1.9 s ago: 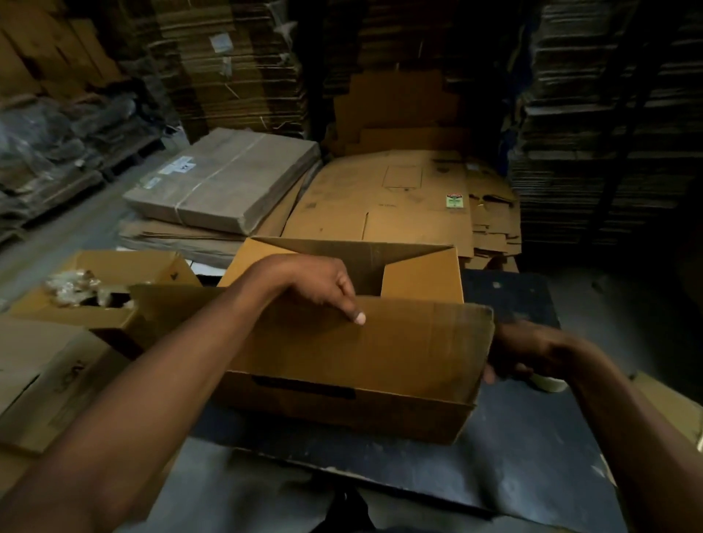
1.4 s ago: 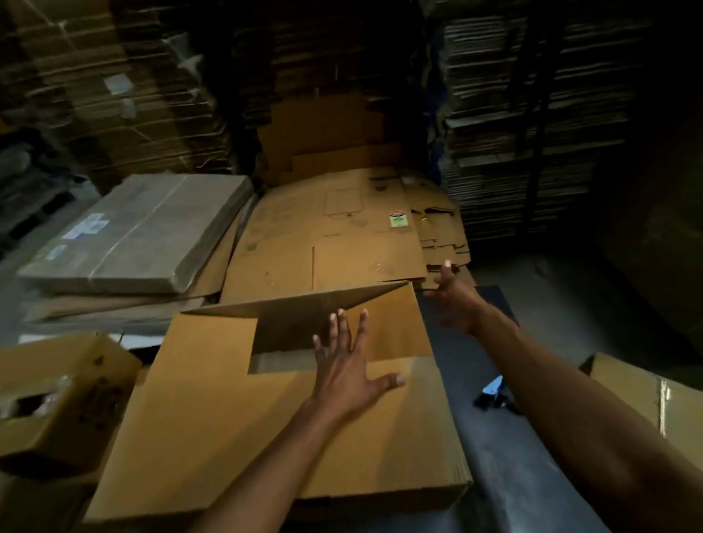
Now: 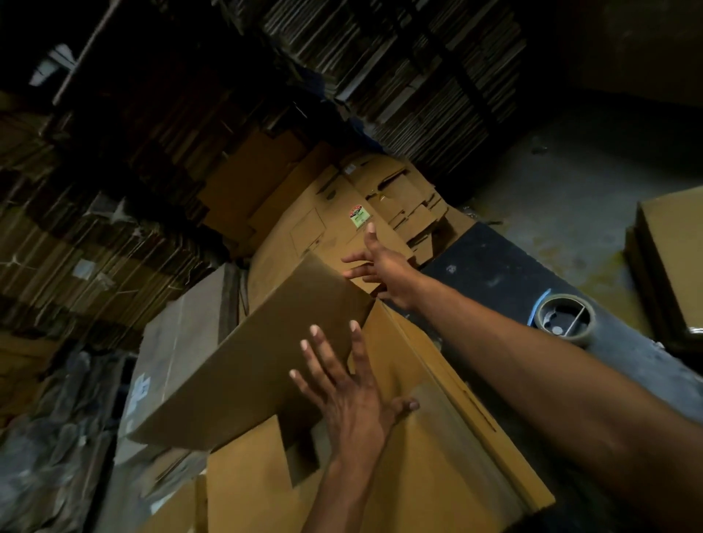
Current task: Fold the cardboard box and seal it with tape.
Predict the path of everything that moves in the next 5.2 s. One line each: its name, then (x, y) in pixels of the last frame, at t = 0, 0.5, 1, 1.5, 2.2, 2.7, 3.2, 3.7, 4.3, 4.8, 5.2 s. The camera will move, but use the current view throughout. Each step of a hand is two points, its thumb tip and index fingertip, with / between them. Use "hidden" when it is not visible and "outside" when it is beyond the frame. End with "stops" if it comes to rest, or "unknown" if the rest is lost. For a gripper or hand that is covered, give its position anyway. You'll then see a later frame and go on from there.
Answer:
brown cardboard box: (330, 423) (338, 456) (337, 452) (354, 462) (415, 400) (407, 394) (416, 393) (416, 393) (416, 393) (416, 393) (419, 402)
blue tape dispenser with tape roll: (561, 318) (561, 318) (561, 318) (559, 332) (350, 358) (298, 432) (279, 442) (259, 474) (316, 453) (323, 457) (311, 460)
left hand: (431, 406)/(342, 325) (418, 416)/(365, 381) (402, 398)/(387, 366) (428, 367)/(415, 340) (358, 469)/(326, 422) (290, 529)/(280, 483) (167, 517)/(222, 495) (208, 528)/(214, 515) (238, 531)/outside (264, 519)/(271, 523) (266, 518)/(275, 522)
right hand: (370, 229)/(342, 265) (400, 367)/(395, 314) (479, 345)/(479, 336) (535, 325)/(523, 325) (319, 382)/(289, 367) (269, 478)/(222, 456) (243, 504)/(202, 473) outside/(182, 511) (288, 498)/(259, 493) (291, 511)/(267, 496) outside/(265, 500)

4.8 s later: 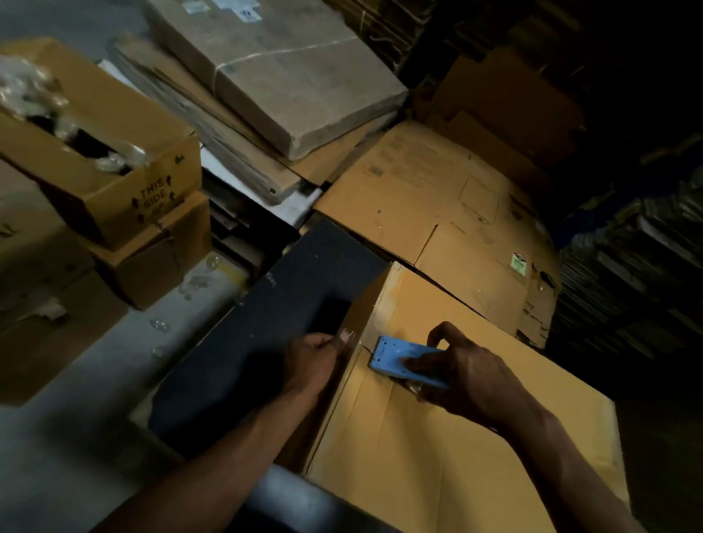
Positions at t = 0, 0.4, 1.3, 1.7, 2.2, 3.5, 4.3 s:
brown cardboard box: (461, 418) (460, 425) (454, 416) (461, 421) (470, 431) (457, 435) (443, 421)
blue tape dispenser with tape roll: (406, 365) (399, 361) (404, 360) (445, 372) (526, 425) (515, 438) (521, 439)
left hand: (345, 333)/(346, 344) (343, 332)/(347, 347) (374, 368)/(346, 314) (397, 401)/(390, 322) (412, 420)/(404, 337) (450, 490)/(446, 395) (394, 417)/(389, 351)
right hand: (417, 394)/(401, 351) (397, 390)/(395, 349) (401, 366)/(399, 328) (451, 394)/(433, 341) (516, 437)/(497, 381) (498, 439)/(477, 395) (521, 450)/(487, 405)

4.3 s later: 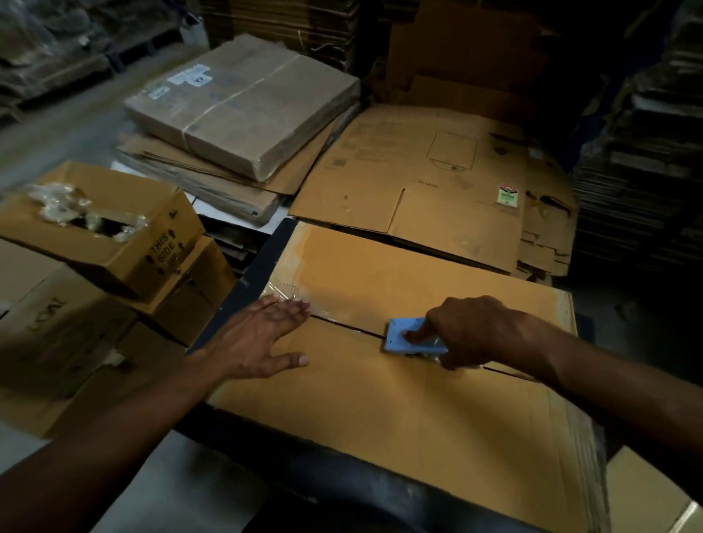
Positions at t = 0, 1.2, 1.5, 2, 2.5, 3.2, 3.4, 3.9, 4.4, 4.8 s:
brown cardboard box: (412, 363) (421, 358) (419, 358) (412, 358) (413, 356) (417, 361) (415, 361) (420, 360) (394, 348) (380, 345)
blue tape dispenser with tape roll: (415, 341) (492, 366) (500, 367) (564, 383) (552, 382) (559, 385) (574, 387) (602, 396) (578, 390) (604, 398)
left hand: (308, 354)/(310, 304) (372, 375)/(342, 320) (495, 428)/(441, 337) (489, 429)/(437, 338) (527, 438)/(487, 357) (593, 465)/(492, 359) (591, 461)/(487, 359) (580, 458)/(498, 360) (523, 448)/(500, 362) (494, 442)/(474, 362)
right hand: (439, 357)/(404, 325) (482, 371)/(457, 343) (487, 372)/(463, 345) (568, 393)/(524, 355) (543, 389)/(510, 357) (547, 392)/(515, 363) (577, 393)/(527, 361) (614, 411)/(560, 374) (575, 402)/(529, 368) (584, 392)/(534, 366)

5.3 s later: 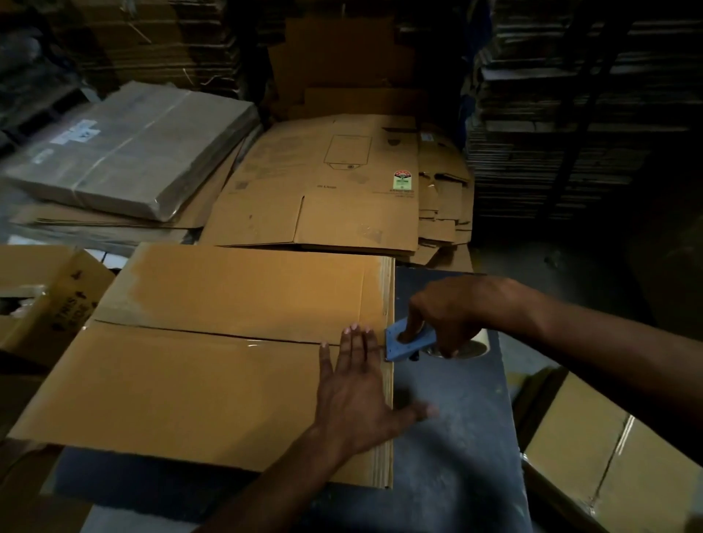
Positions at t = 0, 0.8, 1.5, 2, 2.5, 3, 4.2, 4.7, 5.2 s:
brown cardboard box: (231, 352) (238, 349) (295, 352) (349, 354) (341, 351) (317, 348) (27, 331) (44, 335) (144, 364)
blue tape dispenser with tape roll: (428, 342) (487, 347) (471, 385) (450, 402) stops
left hand: (429, 398)/(370, 327) (399, 382)/(372, 329) (418, 400)/(396, 366) (431, 377)/(395, 313) (408, 400)/(387, 332) (404, 399)/(390, 334) (8, 304)/(46, 305) (109, 338)/(114, 336) (149, 342)/(168, 303)
right hand: (445, 351)/(399, 331) (520, 354)/(463, 336) (453, 399)/(452, 386) (454, 395)/(434, 386) (405, 324)/(395, 309) (403, 346)/(405, 332) (66, 285)/(101, 271) (104, 290)/(115, 269) (273, 299)/(284, 280)

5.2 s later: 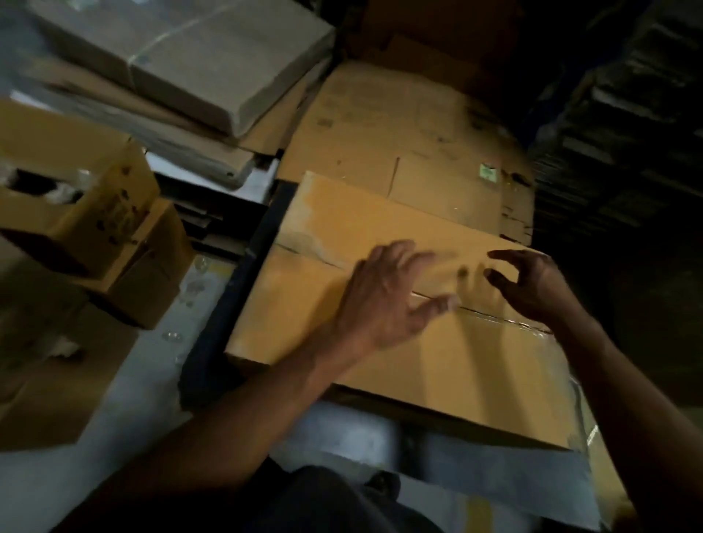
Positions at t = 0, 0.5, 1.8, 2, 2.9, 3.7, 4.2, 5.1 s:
brown cardboard box: (412, 313) (443, 329) (468, 274) (466, 271) (447, 265) stops
blue tape dispenser with tape roll: (541, 384) (541, 384) (541, 384) (538, 383) (515, 404) (481, 359) (447, 352) (444, 349)
left hand: (451, 298)/(430, 258) (516, 408)/(474, 349) (504, 377)/(489, 332) (504, 377)/(492, 331) (525, 393)/(512, 391) (343, 353)/(349, 355) (330, 345)/(338, 351) (393, 373)/(383, 335)
right hand: (486, 273)/(488, 256) (557, 263)/(546, 257) (570, 381)/(568, 357) (558, 382)/(550, 366) (558, 449)/(546, 391) (510, 391)/(476, 351) (468, 371)/(436, 341) (463, 359)/(428, 338)

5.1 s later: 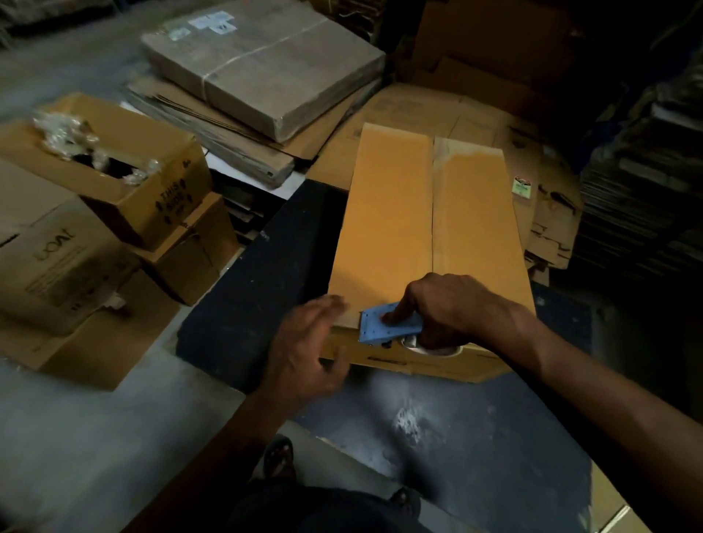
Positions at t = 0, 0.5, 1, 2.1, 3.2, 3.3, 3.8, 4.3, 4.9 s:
brown cardboard box: (431, 247) (431, 250) (430, 254) (430, 257) (438, 261) (440, 260) (465, 267) (478, 269) (492, 274)
blue tape dispenser with tape roll: (402, 327) (459, 342) (497, 326) (552, 361) outside outside (593, 392) (589, 392) (560, 420)
left hand: (344, 338)/(339, 300) (355, 329)/(356, 307) (350, 328)/(354, 309) (348, 330)/(356, 307) (461, 354)/(482, 341) (462, 355)/(483, 341) (542, 390)/(528, 342) (553, 397)/(527, 357) (584, 375)/(552, 355)
right hand: (408, 331)/(381, 308) (478, 348)/(434, 322) (522, 341)/(471, 311) (565, 365)/(520, 336) outside/(650, 354) outside/(656, 358) (596, 395)/(563, 369) (589, 391)/(569, 371) (563, 411)/(535, 400)

